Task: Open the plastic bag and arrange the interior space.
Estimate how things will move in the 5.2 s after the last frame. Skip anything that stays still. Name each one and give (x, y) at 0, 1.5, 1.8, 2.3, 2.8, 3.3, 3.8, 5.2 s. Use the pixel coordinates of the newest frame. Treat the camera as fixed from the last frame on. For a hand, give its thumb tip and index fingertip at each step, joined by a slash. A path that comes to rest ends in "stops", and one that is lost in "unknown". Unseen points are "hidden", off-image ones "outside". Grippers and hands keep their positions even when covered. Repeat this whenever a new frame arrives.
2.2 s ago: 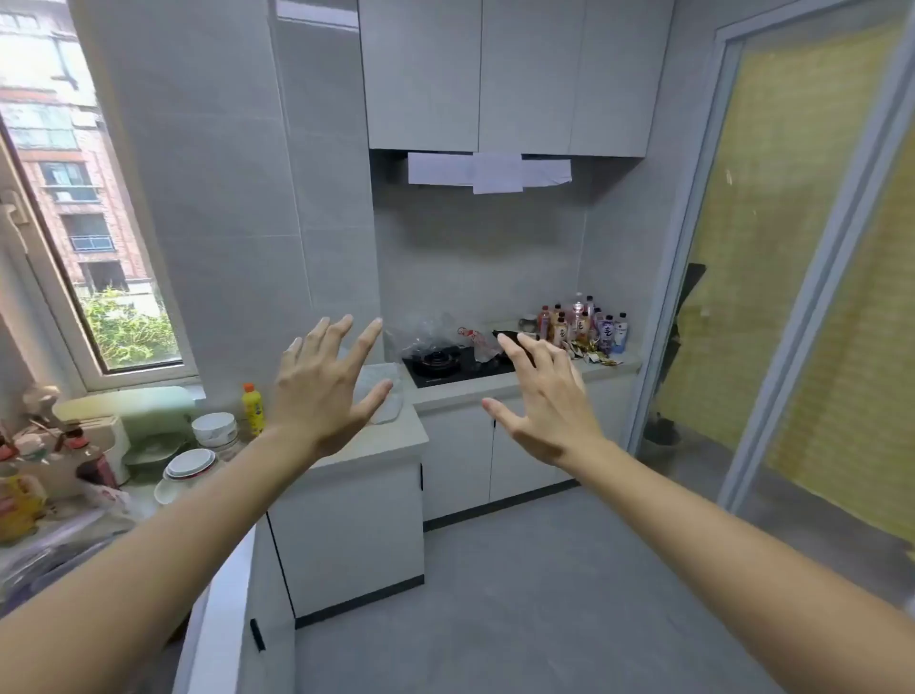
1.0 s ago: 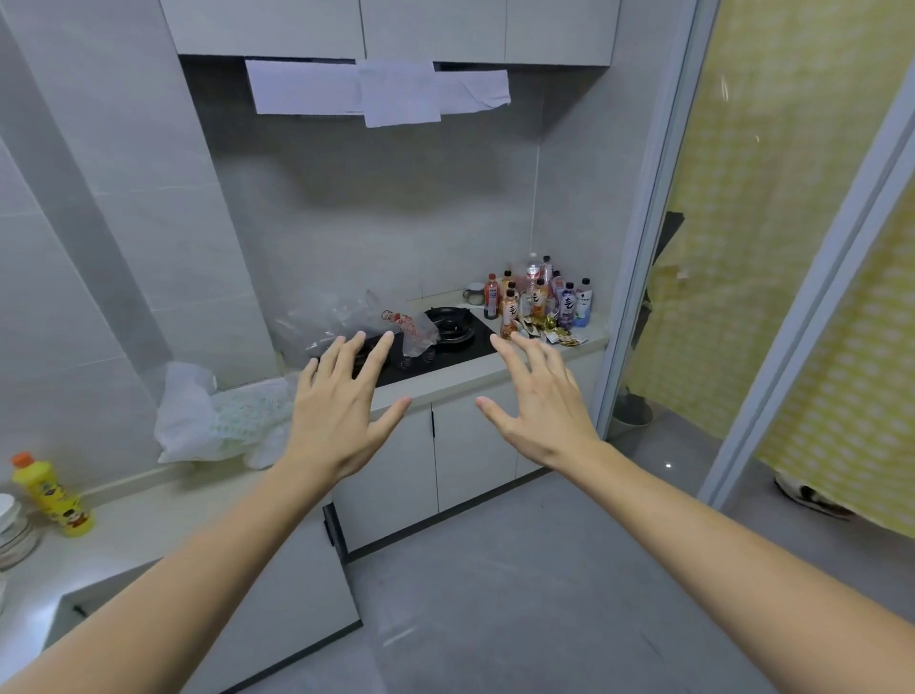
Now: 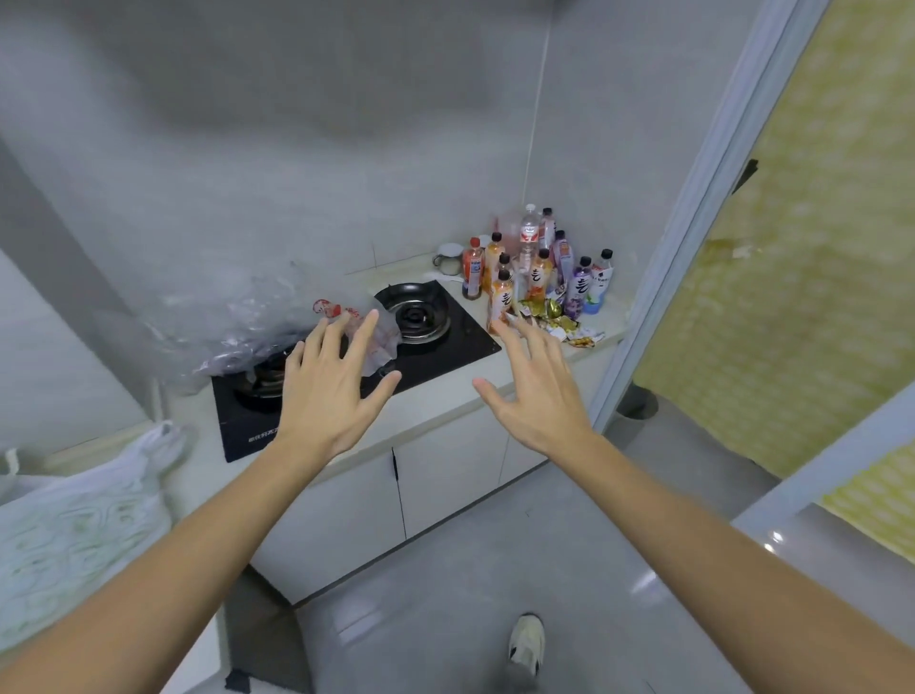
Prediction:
translucent plastic bag with red print: (365, 329) (365, 329) (365, 329) (361, 329) (404, 317) (420, 319) (418, 331) (446, 295)
left hand: (394, 369)/(368, 315) (379, 284)/(355, 265) (358, 310)/(330, 300) (369, 320)/(350, 304) (413, 327)/(400, 309) (409, 309)/(387, 296) (405, 277)/(364, 288) (409, 234)/(399, 247)
right hand: (478, 375)/(500, 319) (418, 284)/(422, 264) (387, 307)/(386, 291) (385, 310)/(381, 300) (445, 320)/(443, 315) (455, 307)/(458, 290) (441, 290)/(446, 284) (454, 234)/(453, 233)

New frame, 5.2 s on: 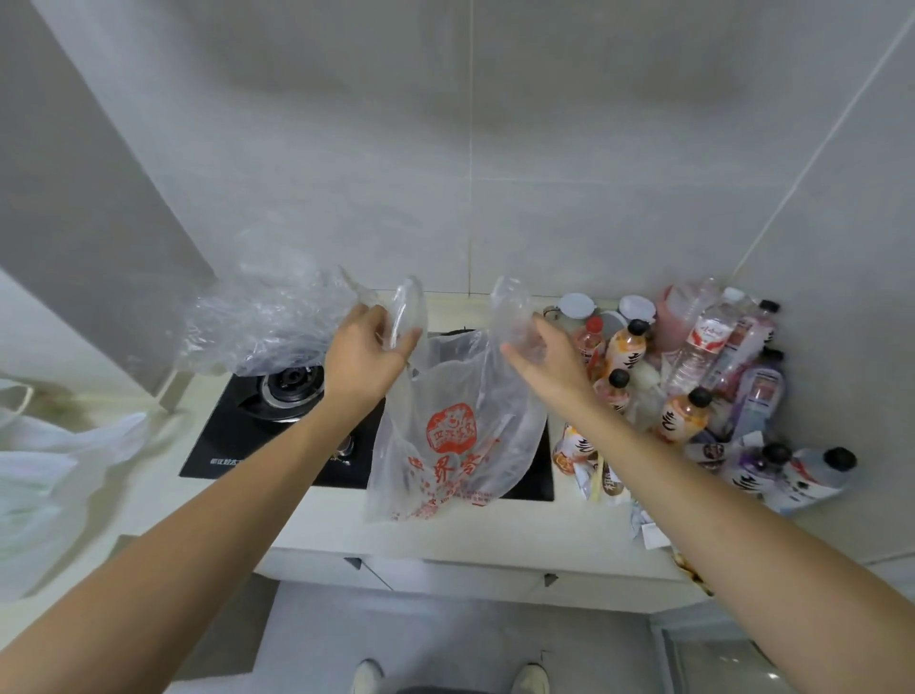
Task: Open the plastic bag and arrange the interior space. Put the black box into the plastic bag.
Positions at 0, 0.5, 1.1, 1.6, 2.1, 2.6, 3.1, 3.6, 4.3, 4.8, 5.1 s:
translucent plastic bag with red print: (455, 426) (407, 441) (356, 474) (350, 488) (391, 413) (405, 415) (421, 419) (443, 424) (458, 460) (441, 482) (437, 474)
left hand: (414, 326)/(387, 343) (375, 305)/(381, 301) (362, 313)/(370, 311) (341, 326)/(351, 325) (342, 262)/(350, 260) (379, 366)/(377, 369) (401, 427)/(398, 407) (416, 460)/(390, 453) (417, 494)/(404, 484) (392, 492)/(407, 480) (374, 452)/(404, 428)
right hand: (502, 344)/(513, 332) (461, 325)/(457, 279) (435, 352)/(447, 329) (461, 417)/(455, 414) (483, 304)/(478, 313) (500, 402)/(495, 402) (481, 402)/(474, 395) (492, 442)/(489, 423) (512, 452)/(510, 438) (512, 452)/(509, 438) (510, 474)/(498, 418)

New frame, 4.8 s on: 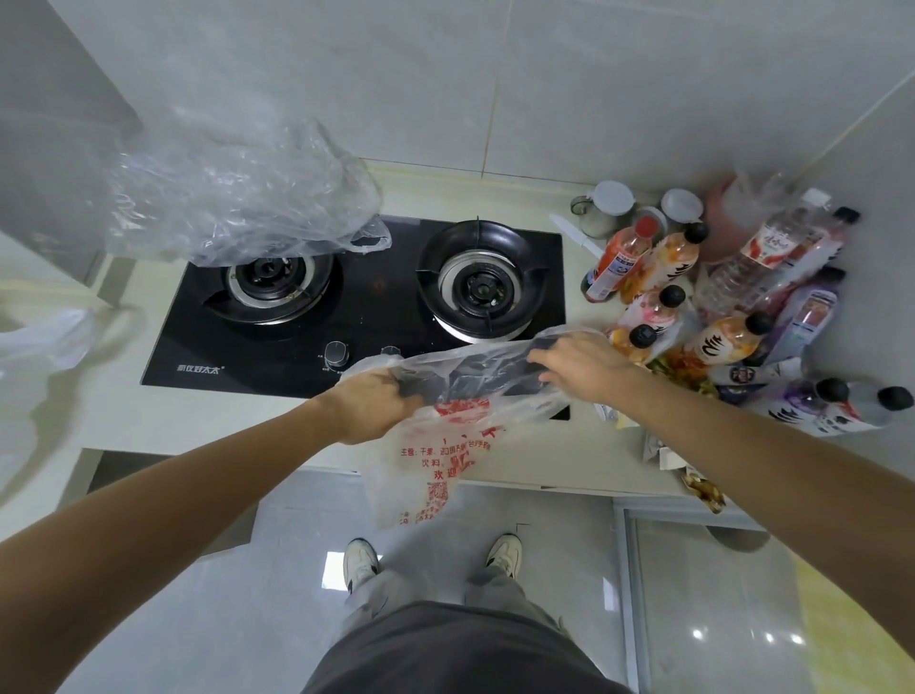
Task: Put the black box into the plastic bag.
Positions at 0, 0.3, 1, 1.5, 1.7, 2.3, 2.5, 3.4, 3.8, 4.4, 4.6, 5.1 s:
translucent plastic bag with red print: (460, 408) (458, 401) (465, 380) (457, 391) (449, 389) (444, 390) (443, 397) (475, 403) (486, 415) (475, 393) (472, 387) (469, 386)
left hand: (403, 416)/(417, 401) (382, 373)/(417, 345) (421, 409)/(417, 304) (422, 422)/(426, 333) (413, 398)/(415, 354) (420, 391)/(395, 378) (413, 419)/(405, 369) (417, 436)/(450, 386) (419, 462)/(470, 428) (435, 416)/(421, 381) (439, 400)/(411, 379) (433, 408)/(409, 362)
right hand: (539, 375)/(535, 358) (536, 399)/(523, 336) (522, 429)/(518, 335) (543, 414)/(519, 397) (526, 402)/(491, 396) (533, 402)/(496, 399) (514, 422)/(476, 418) (523, 448)/(505, 374) (522, 446)/(510, 366) (530, 401)/(550, 402) (554, 400)/(543, 390) (526, 433)/(517, 376)

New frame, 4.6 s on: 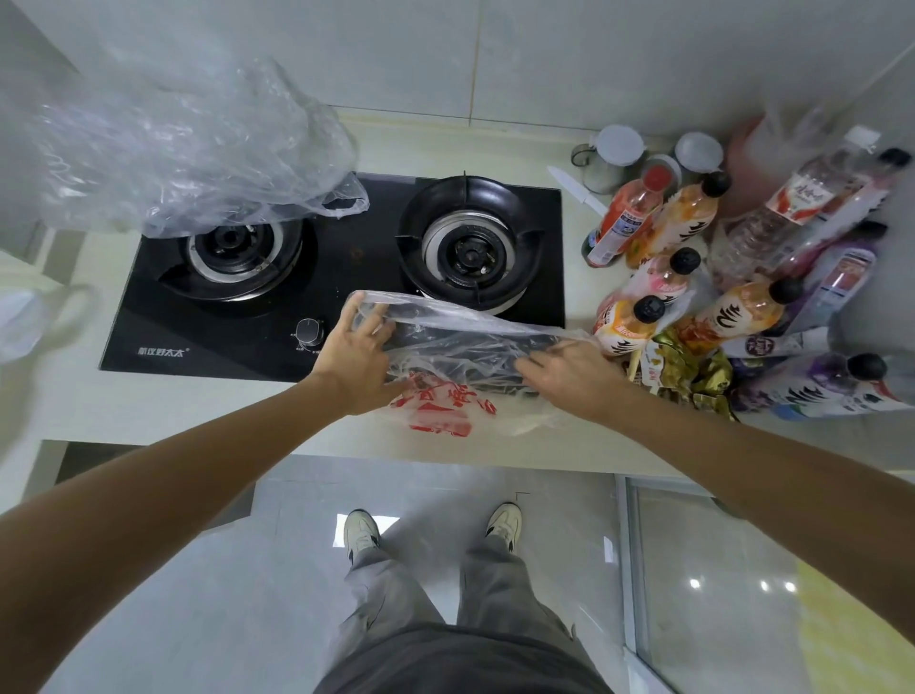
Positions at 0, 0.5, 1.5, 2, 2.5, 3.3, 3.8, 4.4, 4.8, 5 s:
translucent plastic bag with red print: (457, 366) (455, 365) (448, 375) (453, 368) (461, 361) (452, 373) (459, 378) (453, 392) (444, 404) (440, 399)
left hand: (420, 383)/(391, 359) (415, 391)/(389, 340) (383, 415)/(392, 356) (402, 414)/(401, 343) (407, 384)/(423, 354) (399, 409)/(399, 338) (400, 415)/(393, 345) (410, 397)/(398, 342) (402, 415)/(393, 358) (396, 422)/(391, 366)
right hand: (549, 379)/(537, 368) (518, 415)/(509, 352) (494, 410)/(512, 361) (488, 400)/(468, 369) (508, 410)/(491, 366) (512, 416)/(510, 352) (523, 420)/(518, 341) (498, 400)/(510, 344) (496, 411)/(510, 354) (496, 413)/(511, 360)

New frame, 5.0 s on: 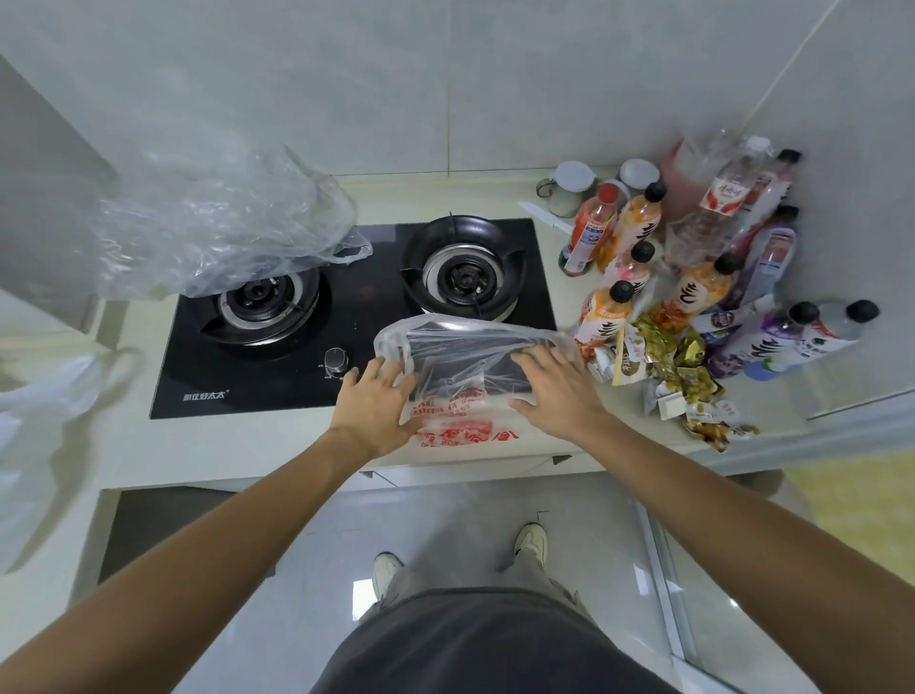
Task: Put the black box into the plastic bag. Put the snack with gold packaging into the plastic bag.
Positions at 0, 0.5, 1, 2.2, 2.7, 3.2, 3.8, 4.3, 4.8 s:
translucent plastic bag with red print: (465, 381) (472, 388) (461, 385) (241, 402) (248, 407) (233, 399) (222, 398) stops
left hand: (426, 416)/(415, 372) (433, 410)/(430, 379) (403, 400)/(406, 389) (121, 434)/(127, 411) (151, 452)/(148, 391) (157, 412)/(161, 380) (395, 403)/(388, 359) (627, 429)/(620, 395) (689, 423)/(687, 397)
right hand: (510, 400)/(516, 353) (532, 403)/(529, 373) (547, 385)/(537, 375) (282, 403)/(271, 387) (264, 430)/(261, 368) (229, 408)/(240, 373) (439, 417)/(447, 385) (665, 428)/(671, 410) (708, 445)/(723, 405)

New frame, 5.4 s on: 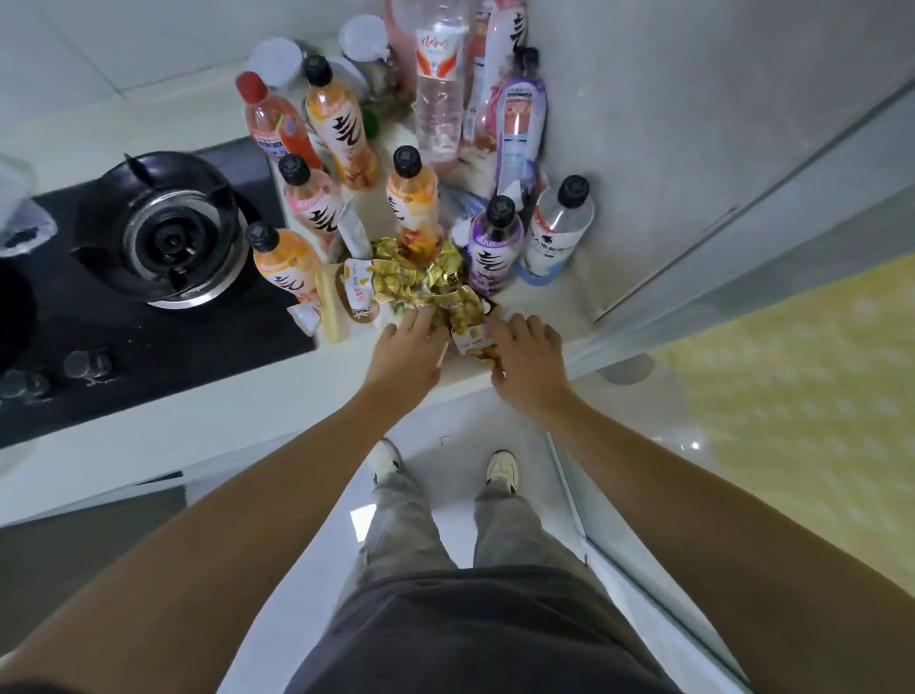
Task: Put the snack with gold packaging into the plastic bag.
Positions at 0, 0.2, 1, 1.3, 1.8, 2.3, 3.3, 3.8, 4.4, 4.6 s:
small white box: (442, 352) (441, 356) (446, 361) (439, 359) (318, 417) outside outside outside outside outside
gold snack packet with white label: (476, 341) (486, 340) (522, 332) (534, 332) (386, 379) (37, 510) outside outside stops
left hand: (426, 377)/(432, 345) (429, 384)/(434, 349) (447, 384)/(440, 349) (439, 380)/(432, 348) (332, 433)/(308, 399) outside outside outside (49, 498)/(56, 457) (171, 491)/(181, 447)
right hand: (504, 378)/(500, 335) (521, 378)/(514, 339) (551, 353)/(565, 333) (545, 347)/(564, 324) (395, 401)/(397, 375) (50, 542)/(19, 524) outside outside (123, 501)/(148, 478) (253, 498)/(280, 473)

